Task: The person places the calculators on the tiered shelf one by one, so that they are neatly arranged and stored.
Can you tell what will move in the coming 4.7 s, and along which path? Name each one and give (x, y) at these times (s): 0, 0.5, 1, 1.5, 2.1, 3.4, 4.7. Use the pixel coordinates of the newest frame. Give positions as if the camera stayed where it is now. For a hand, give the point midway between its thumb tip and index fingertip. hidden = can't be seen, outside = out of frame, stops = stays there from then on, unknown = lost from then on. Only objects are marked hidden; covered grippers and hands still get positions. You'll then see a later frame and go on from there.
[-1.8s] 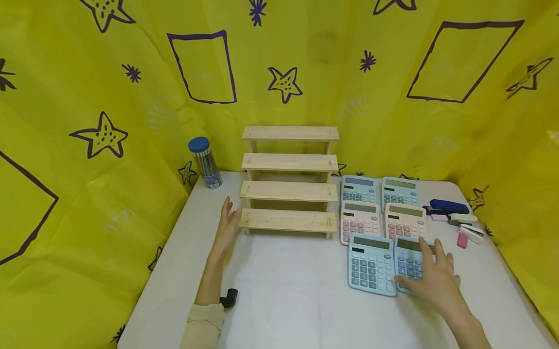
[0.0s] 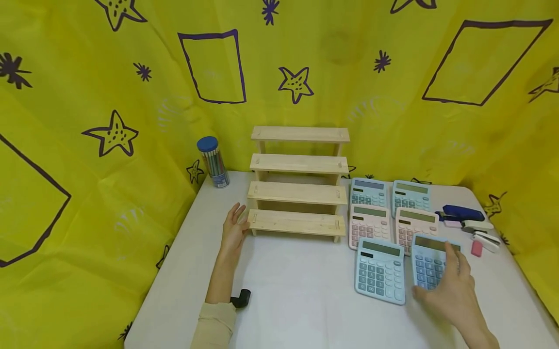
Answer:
blue calculator with blue keys: (436, 266) (414, 228) (374, 189) (331, 155) (289, 134) (274, 131) (274, 131)
right hand: (437, 266) (414, 227) (375, 188) (330, 155) (286, 134) (285, 145) (373, 267)

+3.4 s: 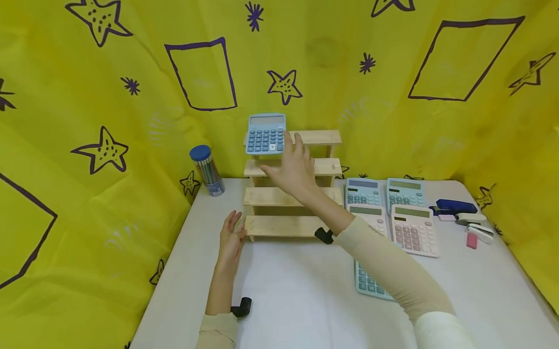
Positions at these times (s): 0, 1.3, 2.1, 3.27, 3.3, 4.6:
light teal calculator: (374, 273) (379, 268) (379, 268) (342, 163) (341, 159) (308, 132)
right hand: (277, 148) (373, 262) (373, 267) (336, 163) (334, 159) (312, 128)

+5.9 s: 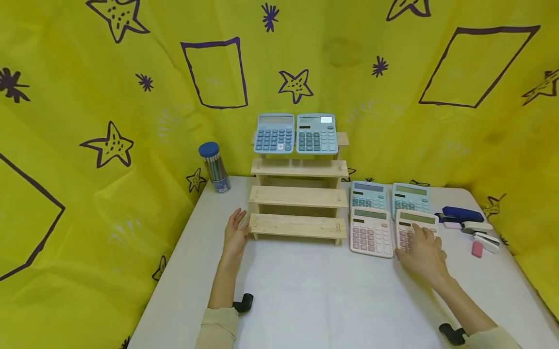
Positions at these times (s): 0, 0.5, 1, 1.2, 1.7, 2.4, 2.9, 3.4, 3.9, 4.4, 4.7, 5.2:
pink calculator: (418, 235) (418, 235) (418, 231) (417, 223) (393, 204) (335, 188) (294, 182) (284, 171) (279, 167) stops
right hand: (412, 239) (414, 238) (418, 233) (416, 226) (394, 208) (334, 194) (294, 187) (276, 173) (271, 170) (320, 191) (363, 211) (367, 232)

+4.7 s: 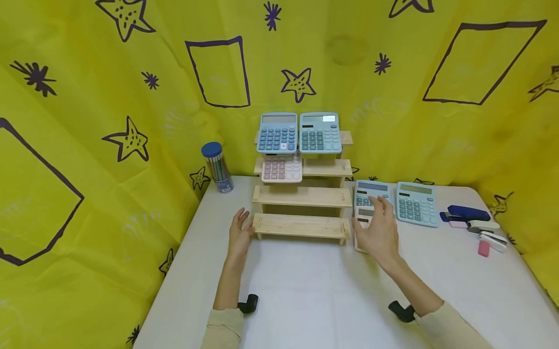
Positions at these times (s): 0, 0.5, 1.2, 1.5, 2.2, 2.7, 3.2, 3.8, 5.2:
pink calculator: (374, 230) (374, 230) (380, 224) (376, 206) (333, 180) (324, 170) stops
right hand: (366, 209) (371, 232) (377, 225) (374, 209) (330, 185) (318, 173) (316, 167) (364, 185) (417, 207)

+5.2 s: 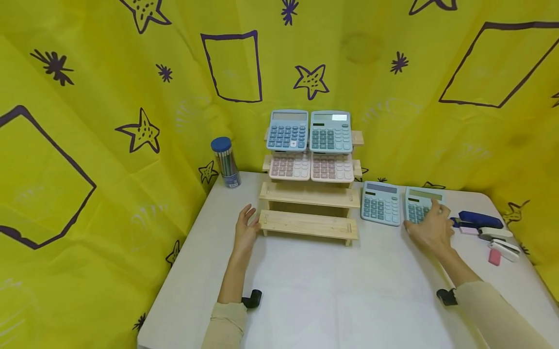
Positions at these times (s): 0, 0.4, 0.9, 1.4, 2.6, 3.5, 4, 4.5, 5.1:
light teal calculator: (425, 208) (426, 207) (404, 210) (354, 212) (291, 194) stops
light teal calculator: (380, 203) (380, 203) (380, 203) (380, 203) (380, 203) (380, 203) (381, 203) (387, 204) (386, 215)
right hand: (427, 211) (429, 211) (409, 216) (360, 221) (283, 195) (377, 197) (378, 207) (385, 207) (384, 221)

